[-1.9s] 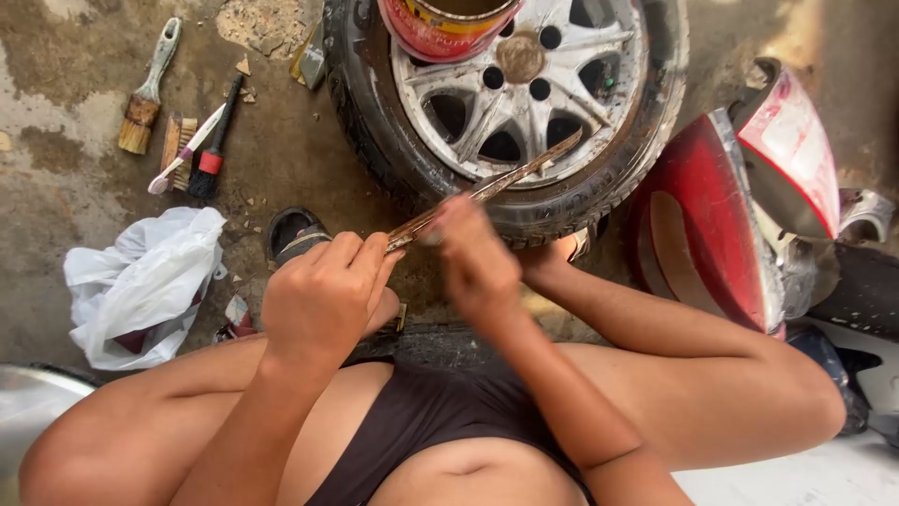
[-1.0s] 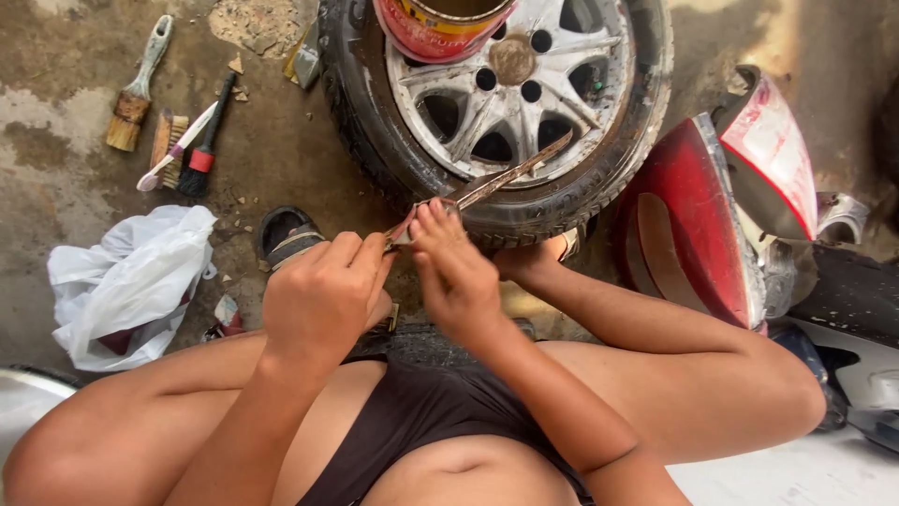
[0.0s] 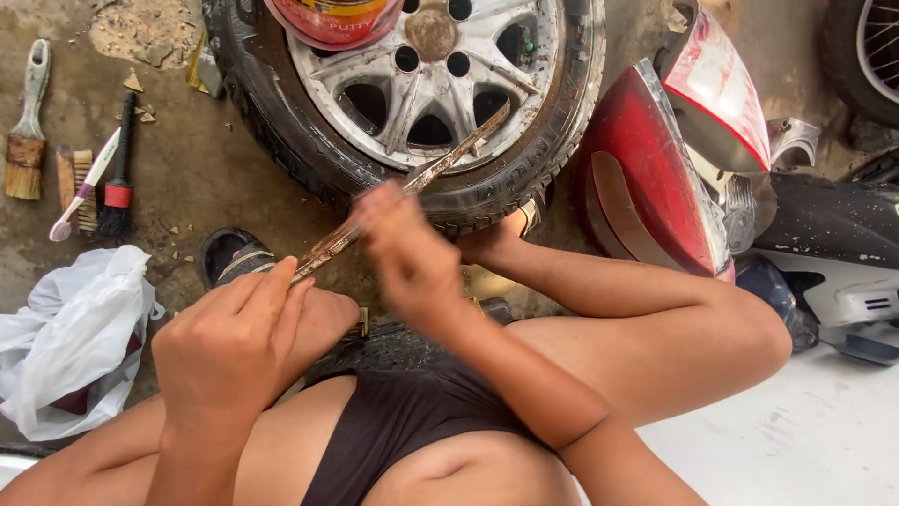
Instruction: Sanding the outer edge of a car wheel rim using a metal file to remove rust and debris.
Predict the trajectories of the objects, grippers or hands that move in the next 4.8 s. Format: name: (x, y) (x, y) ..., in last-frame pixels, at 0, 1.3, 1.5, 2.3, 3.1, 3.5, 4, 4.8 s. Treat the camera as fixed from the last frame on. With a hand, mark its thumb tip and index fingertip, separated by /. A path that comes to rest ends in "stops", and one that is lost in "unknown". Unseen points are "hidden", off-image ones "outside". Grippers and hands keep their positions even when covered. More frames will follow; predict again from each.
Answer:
long rusty metal strip: (368, 219) (343, 222) (347, 219) (361, 215) (358, 213) (364, 210) (361, 206) (364, 215)
small folded piece of sandpaper: (367, 209) (399, 185) (326, 240) (334, 242) (332, 239) (330, 243) (439, 144) (407, 187)
left hand: (302, 275)/(291, 264) (282, 288)/(264, 267) (280, 284)/(265, 261) (272, 280)/(265, 264) (275, 281)/(264, 267) (278, 283)/(264, 268) (276, 272)/(254, 269) (284, 284)/(263, 272)
right hand: (381, 239)/(364, 210) (408, 207)/(396, 185) (331, 255)/(318, 234) (329, 274)/(318, 247) (343, 263)/(323, 244) (341, 263)/(325, 241) (438, 161)/(427, 144) (420, 211)/(415, 181)

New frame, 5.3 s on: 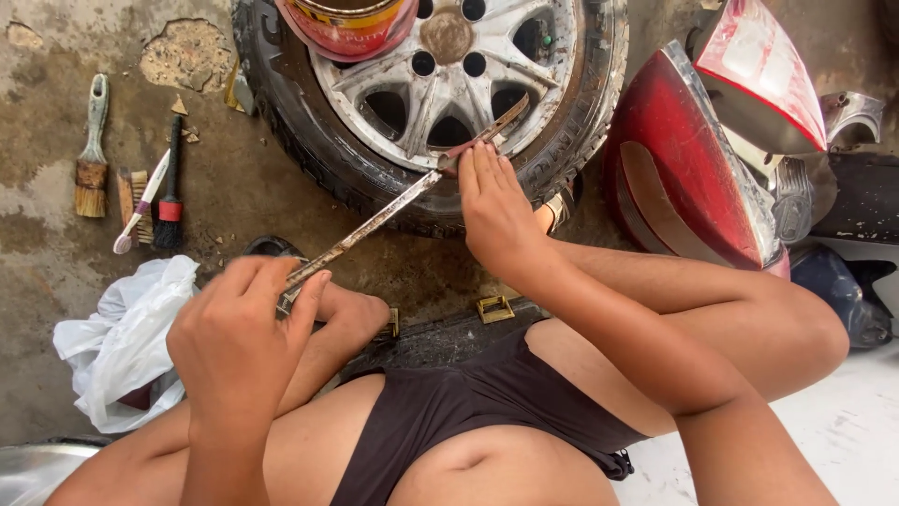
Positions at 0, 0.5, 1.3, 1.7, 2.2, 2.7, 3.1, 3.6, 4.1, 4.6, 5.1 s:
long rusty metal strip: (386, 214) (364, 190) (363, 188) (356, 190) (352, 195) (352, 202) (350, 196) (356, 189) (353, 188) (350, 191) (345, 198)
small folded piece of sandpaper: (464, 155) (469, 147) (481, 113) (459, 121) (456, 125) (456, 126) (503, 101) (510, 98) (490, 112) (473, 117) (491, 114)
left hand: (322, 273)/(292, 268) (364, 225)/(328, 200) (389, 186)/(369, 188) (393, 183)/(370, 187) (398, 191)/(370, 187) (395, 198)/(371, 185) (394, 195)/(368, 192) stops
right hand: (493, 203)/(466, 153) (452, 181)/(466, 150) (476, 131)/(471, 116) (464, 146)/(447, 129) (457, 149)/(445, 130) (453, 152)/(437, 133) (494, 124)/(485, 106) (504, 112)/(496, 96) (503, 132)/(471, 119) (500, 144)/(460, 120) (510, 139)/(478, 120)

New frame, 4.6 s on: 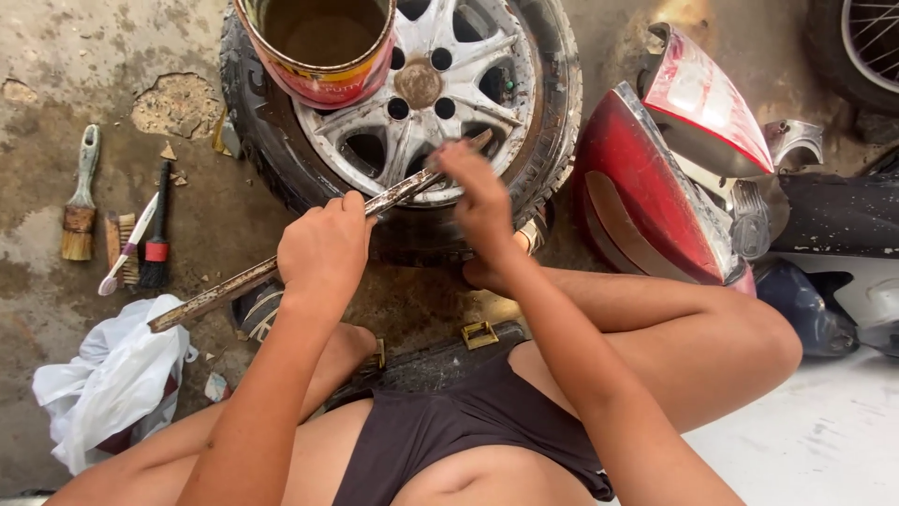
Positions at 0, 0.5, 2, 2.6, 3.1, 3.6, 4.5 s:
small folded piece of sandpaper: (444, 156) (461, 152) (457, 153) (465, 166) (460, 163) (448, 152) (473, 139)
right hand: (470, 179)/(432, 159) (479, 174)/(449, 158) (478, 163)/(452, 153) (461, 155)/(456, 163) (460, 155)/(448, 162) (448, 181)/(445, 154) (473, 163)/(473, 139)

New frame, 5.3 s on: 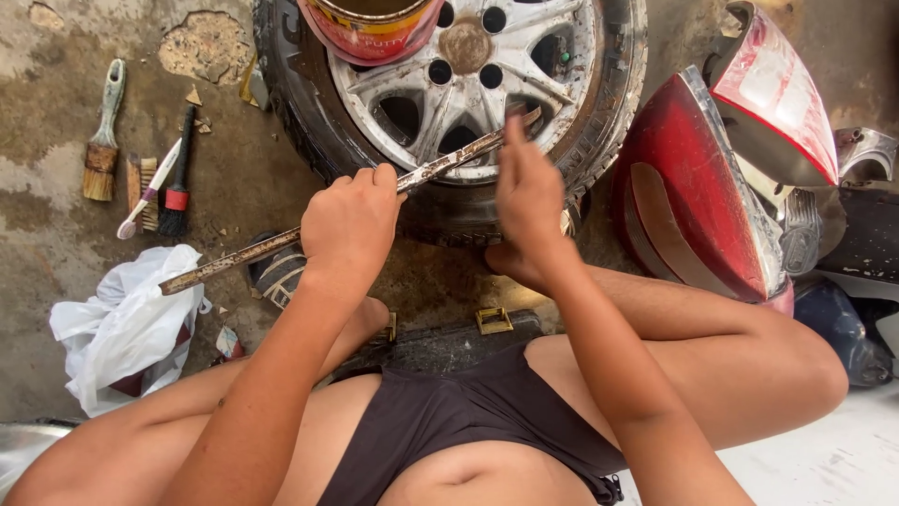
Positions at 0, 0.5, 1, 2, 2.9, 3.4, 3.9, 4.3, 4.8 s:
small folded piece of sandpaper: (515, 115) (516, 112) (525, 113) (520, 118) (517, 124) (516, 125) (513, 123) (497, 136) (526, 121)
right hand: (505, 149)/(507, 122) (509, 140)/(514, 116) (518, 137)/(521, 109) (516, 147)/(520, 116) (510, 152)/(503, 130) (507, 145)/(501, 128) (504, 144)/(494, 145) (494, 156)/(482, 149) (516, 142)/(505, 118)

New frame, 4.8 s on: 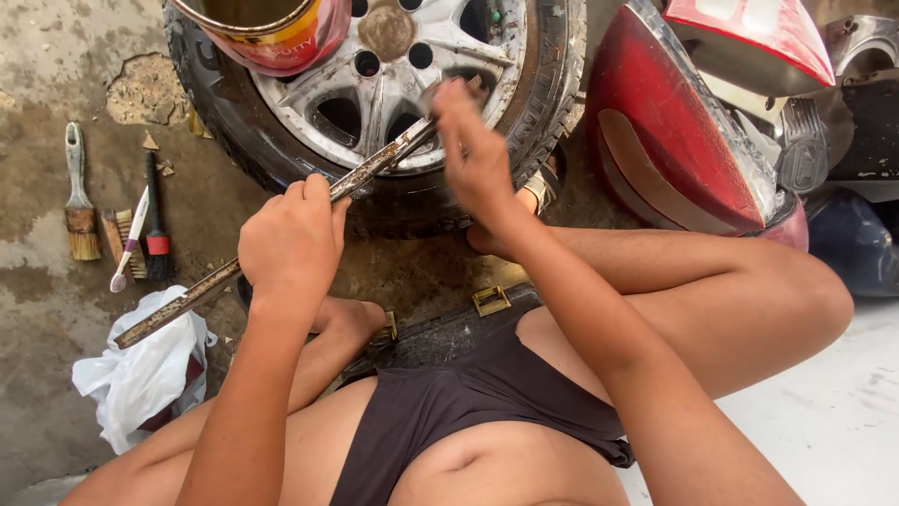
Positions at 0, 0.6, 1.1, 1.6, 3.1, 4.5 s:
small folded piece of sandpaper: (448, 96) (415, 119) (398, 131) (413, 105) (455, 68) (437, 103)
left hand: (344, 199)/(315, 211) (348, 206)/(319, 208) (339, 198)/(330, 204) (320, 199)/(329, 205) (345, 203)/(315, 210) (346, 203)/(316, 210)
right hand: (442, 120)/(428, 97) (422, 138)/(407, 120) (405, 153)/(388, 131) (414, 128)/(396, 106) (464, 87)/(454, 64) (435, 141)/(433, 108)

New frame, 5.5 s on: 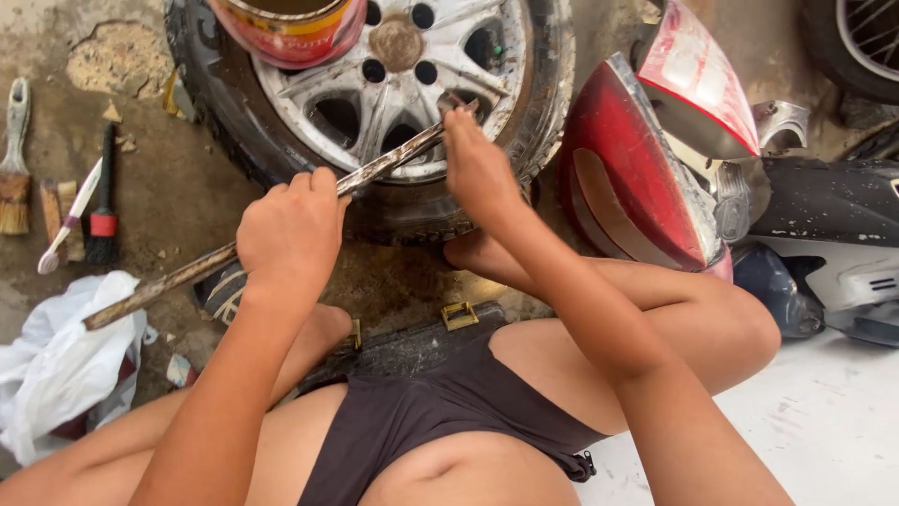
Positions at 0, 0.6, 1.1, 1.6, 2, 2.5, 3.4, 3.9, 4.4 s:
small folded piece of sandpaper: (452, 105) (466, 91) (460, 94) (451, 99) (463, 89) (460, 96) (430, 107) (447, 101) (474, 92)
right hand: (445, 138)/(445, 117) (458, 143)/(455, 113) (450, 123)/(449, 104) (448, 124)/(448, 102) (468, 112)/(463, 95) (463, 113)/(459, 100) (432, 138)/(430, 114) (457, 118)/(454, 102) (467, 119)/(459, 107)

